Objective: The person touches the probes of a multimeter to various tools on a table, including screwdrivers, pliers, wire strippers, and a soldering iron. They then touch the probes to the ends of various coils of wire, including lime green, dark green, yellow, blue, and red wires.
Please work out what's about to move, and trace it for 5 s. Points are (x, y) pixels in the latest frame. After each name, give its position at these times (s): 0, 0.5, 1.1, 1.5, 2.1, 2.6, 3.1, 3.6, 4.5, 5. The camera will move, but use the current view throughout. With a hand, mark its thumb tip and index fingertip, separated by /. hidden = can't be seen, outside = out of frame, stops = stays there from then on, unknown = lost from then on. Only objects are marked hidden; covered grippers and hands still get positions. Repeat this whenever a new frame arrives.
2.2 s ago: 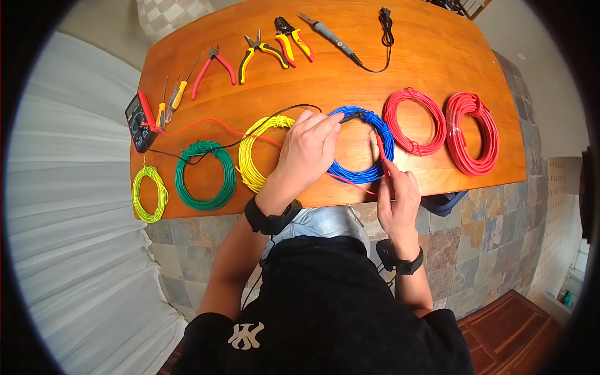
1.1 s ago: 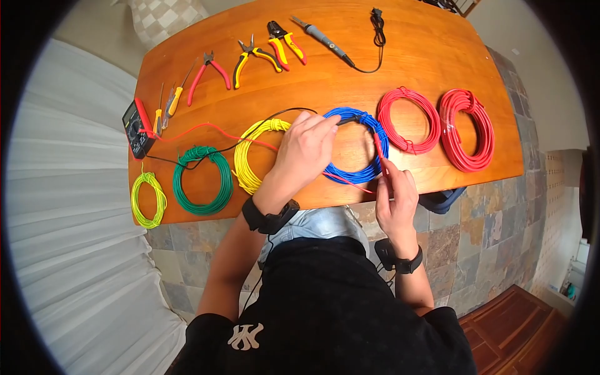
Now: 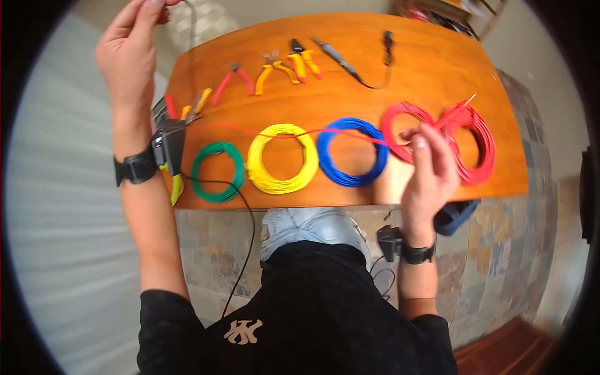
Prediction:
red and black multimeter: (165, 109) (165, 109) (131, 97) outside (405, 43) (412, 52) stops
black test probe: (165, 169) (141, 245) (146, 242) (119, 236) (269, 126) (365, 71) (401, 105) (403, 102) (426, 95) (455, 150)
red test probe: (450, 115) (154, 67) (146, 62) (269, 21) (438, 41) (524, 97) (426, 176) (427, 176) (501, 161) (491, 144)
left hand: outside (144, 264)/(140, 255) (145, 262)/(142, 251) (121, 256)/(118, 227) (240, 148)/(248, 126) (343, 77)/(353, 67) (390, 105)/(397, 98) (392, 104)/(398, 97) (415, 98)/(420, 92) (440, 151)/(452, 144)
right hand: (416, 136)/(420, 119) (141, 113)/(149, 80) (124, 110)/(141, 83) outside (392, 48)/(432, 38) (508, 121)/(507, 110) (434, 190)/(440, 182) (434, 190)/(440, 182) (490, 177)/(496, 170) (488, 153)/(491, 147)

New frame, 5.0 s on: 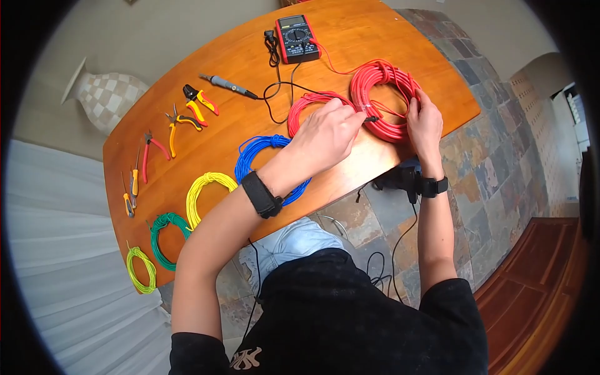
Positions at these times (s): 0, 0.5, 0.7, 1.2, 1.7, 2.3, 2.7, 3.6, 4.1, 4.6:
red and black multimeter: (297, 38) (297, 38) (297, 38) (297, 38) (297, 38) (290, 32) outside (111, 226) (114, 222) (114, 222)
black test probe: (368, 120) (373, 120) (374, 118) (375, 117) (357, 105) (188, 177) (124, 222) (122, 352) (115, 297) (121, 258)
red test probe: (413, 88) (411, 88) (409, 88) (410, 84) (428, 39) (314, 14) (230, 56) (102, 200) (81, 234) (133, 249)
left hand: (353, 129)/(362, 116) (357, 130)/(364, 117) (359, 128)/(366, 115) (357, 128)/(366, 114) (339, 117)/(344, 103) (185, 202)/(186, 179) (133, 236)/(131, 214) (132, 363)/(126, 357) (119, 308)/(114, 301) (122, 267)/(120, 262)
right hand: (415, 99)/(416, 91) (413, 99)/(415, 91) (413, 100)/(414, 91) (412, 98)/(414, 89) (423, 64)/(421, 50) (283, 38)/(304, 27) outside (112, 235)/(103, 200) (87, 234)/(81, 225) (144, 247)/(144, 247)

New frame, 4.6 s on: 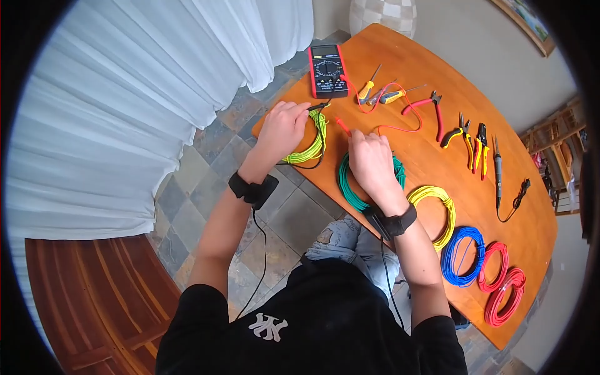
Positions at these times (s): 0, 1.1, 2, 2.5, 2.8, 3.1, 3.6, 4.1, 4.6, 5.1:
black test probe: (316, 107) (319, 105) (372, 139) (373, 140) (373, 141) (374, 139) (359, 151) (425, 248) (426, 228) (426, 206)
red test probe: (344, 128) (343, 119) (408, 163) (409, 163) (409, 164) (408, 164) (454, 162) (508, 163) (511, 172) (514, 182)
left hand: (305, 112)/(307, 105) (307, 111)/(310, 104) (363, 145)/(365, 136) unknown
right hand: (357, 145)/(357, 145) (358, 138)/(357, 129) (419, 179)/(419, 169) (419, 179)/(418, 169) (419, 179)/(419, 170) (419, 179)/(419, 169) (491, 94)/(483, 77) (507, 186)/(503, 165) (557, 143)/(526, 69) (502, 222)/(504, 206)

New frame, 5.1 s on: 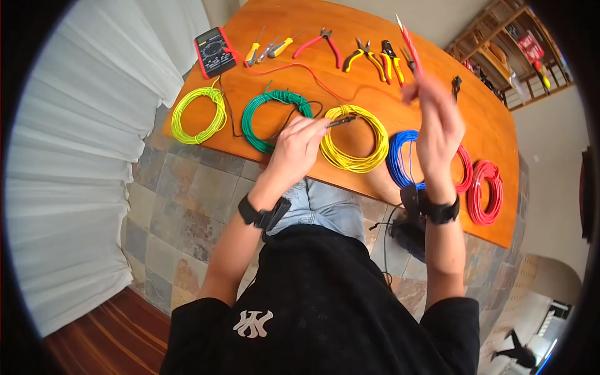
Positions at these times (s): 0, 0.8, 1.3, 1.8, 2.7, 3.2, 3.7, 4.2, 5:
black test probe: (338, 122) (276, 131) (304, 132) (305, 126) (304, 126) (302, 52) (433, 139) stops
red test probe: (412, 49) (352, 94) (394, 133) (373, 145) (378, 144) (484, 140) (434, 174) stops
left hand: (323, 130)/(327, 120) (263, 149)/(264, 136) (290, 145)/(293, 134) (291, 138)/(294, 127) (289, 139)/(293, 126) (283, 76)/(280, 54) (423, 142)/(427, 134) stops
right hand: (422, 94)/(415, 77) (313, 151)/(342, 97) (394, 158)/(400, 144) (379, 165)/(379, 153) (382, 167)/(384, 150) (474, 158)/(470, 151) (424, 191)/(434, 177) (424, 192)/(432, 178) unknown

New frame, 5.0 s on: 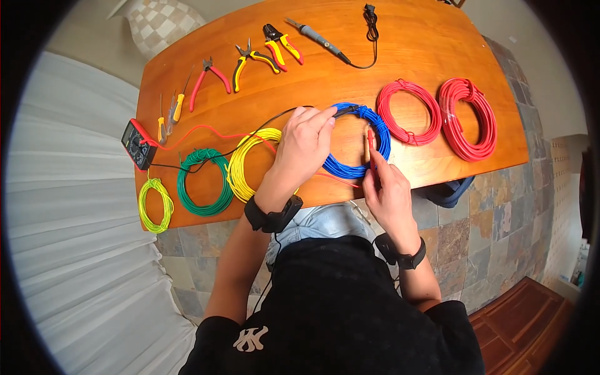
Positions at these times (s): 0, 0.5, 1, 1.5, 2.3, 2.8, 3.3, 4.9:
red and black multimeter: (139, 144) (139, 144) (139, 144) (139, 144) (139, 144) (139, 144) (139, 144) outside
black test probe: (344, 112) (340, 109) (367, 64) (401, 83) (399, 84) (397, 82) (395, 78) (81, 273)
red test probe: (375, 143) (377, 141) (411, 150) (414, 159) (408, 160) (408, 158) (414, 160) hidden
left hand: (331, 120)/(334, 109) (324, 119)/(327, 106) (347, 69)/(352, 57) (391, 86)/(391, 77) (388, 86)/(388, 77) (386, 87)/(386, 78) (382, 82)/(383, 73) (103, 283)/(84, 255)

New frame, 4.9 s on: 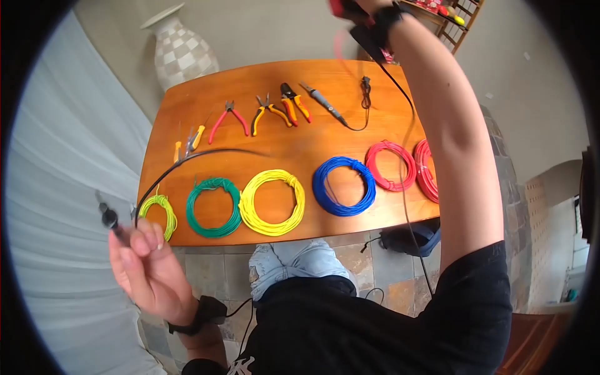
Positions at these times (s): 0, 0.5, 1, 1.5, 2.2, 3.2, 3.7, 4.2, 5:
red and black multimeter: (347, 7) (379, 84) (388, 93) (388, 93) (388, 93) (388, 93) (388, 93) (381, 89) (386, 19)
black test probe: (114, 225) (309, 128) (438, 132) (430, 176) (432, 179) (432, 177) (432, 176) (377, 147) (316, 151)
red test probe: hidden (410, 85) (496, 125) (463, 161) (461, 165) (462, 162) (470, 155) (396, 66) hidden
left hand: (135, 244)/(128, 209) (277, 149)/(282, 127) (424, 134)/(429, 127) (418, 179)/(424, 172) (420, 182)/(428, 175) unknown
right hand: (343, 9)/(359, 3) (366, 90)/(402, 81) (491, 138)/(494, 130) (467, 173)/(469, 169) (463, 174)/(465, 171) (463, 173)/(465, 170) (471, 164)/(474, 163) (379, 78)/(392, 77) (381, 17)/(390, 21)

